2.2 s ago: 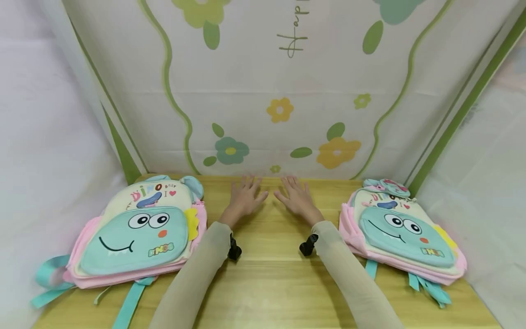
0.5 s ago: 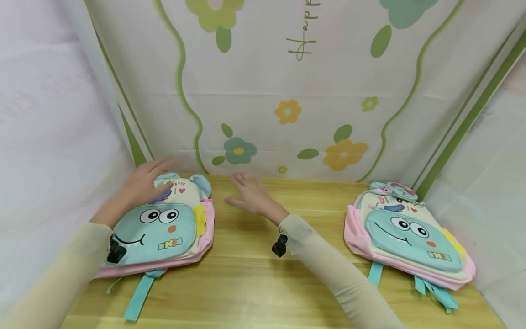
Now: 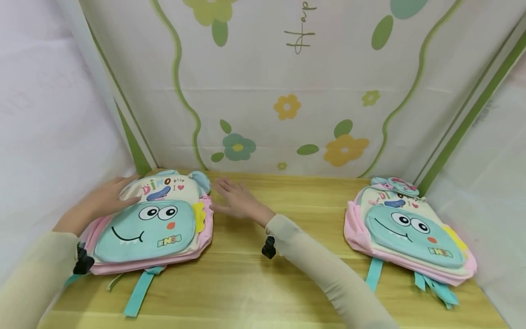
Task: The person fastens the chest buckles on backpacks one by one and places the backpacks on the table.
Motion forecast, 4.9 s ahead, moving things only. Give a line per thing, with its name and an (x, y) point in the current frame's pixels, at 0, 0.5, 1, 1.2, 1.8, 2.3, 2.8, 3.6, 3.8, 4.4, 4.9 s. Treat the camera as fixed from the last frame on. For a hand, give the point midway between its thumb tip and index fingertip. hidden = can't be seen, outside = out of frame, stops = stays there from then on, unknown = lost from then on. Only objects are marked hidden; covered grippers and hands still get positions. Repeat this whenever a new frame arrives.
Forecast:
pink and teal dinosaur backpack: (150, 225) (150, 225) (150, 225) (148, 223) (153, 223) (161, 221) (174, 219) (203, 212) (211, 211) (229, 209) (238, 209)
left hand: (137, 189) (129, 198) (124, 204) (124, 206) (127, 208) (135, 206) (147, 204) (179, 198) (186, 197) (204, 196) (212, 195)
right hand: (208, 196) (204, 206) (200, 212) (199, 213) (202, 214) (210, 213) (222, 211) (248, 209) (255, 208) (272, 208) unknown

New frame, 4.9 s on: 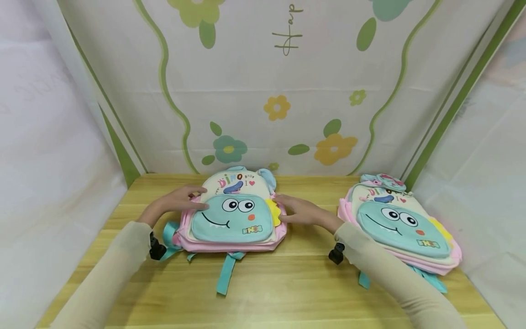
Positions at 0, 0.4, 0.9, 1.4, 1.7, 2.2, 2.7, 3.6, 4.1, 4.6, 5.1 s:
pink and teal dinosaur backpack: (232, 213) (232, 213) (232, 213) (231, 213) (232, 212) (233, 213) (234, 213) (237, 210) (240, 206) (247, 203) (253, 202)
left hand: (205, 199) (205, 199) (204, 203) (203, 213) (202, 215) (198, 215) (199, 218) (202, 217) (204, 217) (213, 220) (221, 221)

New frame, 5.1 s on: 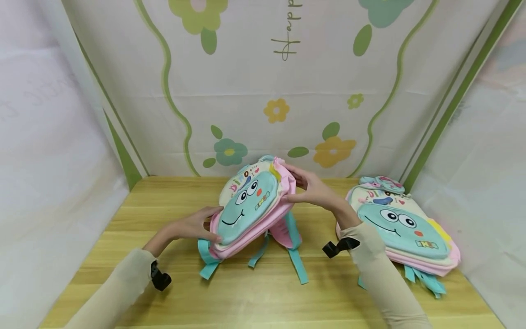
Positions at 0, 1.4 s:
pink and teal dinosaur backpack: (252, 205) (257, 195)
left hand: (220, 223) (247, 220)
right hand: (282, 180) (250, 157)

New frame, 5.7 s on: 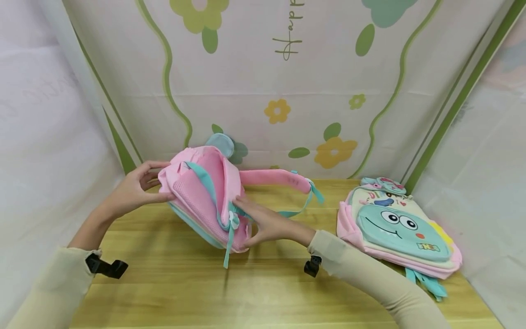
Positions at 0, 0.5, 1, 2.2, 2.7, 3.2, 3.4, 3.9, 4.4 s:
pink and teal dinosaur backpack: (205, 196) (209, 200) (212, 203) (225, 210) (231, 211) (236, 212) (239, 211) (246, 211) (246, 211)
left hand: (169, 183) (172, 191) (173, 196) (184, 217) (190, 221) (197, 226) (199, 226) (206, 226) (208, 227)
right hand: (235, 224) (237, 230) (239, 232) (249, 234) (256, 235) (264, 233) (268, 232) (276, 230) (276, 230)

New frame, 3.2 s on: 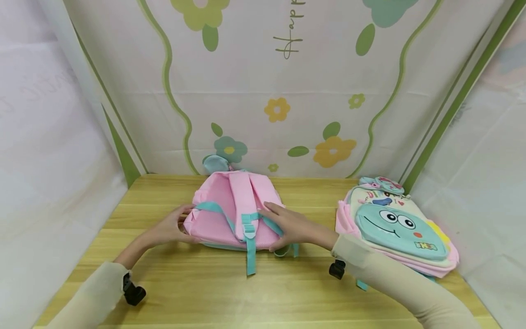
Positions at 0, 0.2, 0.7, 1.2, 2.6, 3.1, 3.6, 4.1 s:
pink and teal dinosaur backpack: (236, 210) (239, 210) (245, 210) stops
left hand: (196, 224) (199, 225) (205, 224) (207, 226) (227, 205) (258, 211) (267, 220) (265, 225)
right hand: (263, 232) (267, 231) (276, 228) stops

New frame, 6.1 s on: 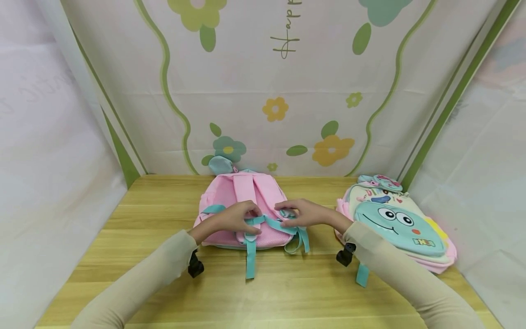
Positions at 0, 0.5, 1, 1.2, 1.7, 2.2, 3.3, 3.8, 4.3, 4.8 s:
left hand: (260, 228) (262, 227) (261, 225) (261, 225) (261, 222) (258, 217) (253, 213) (252, 211) (248, 210) (245, 210)

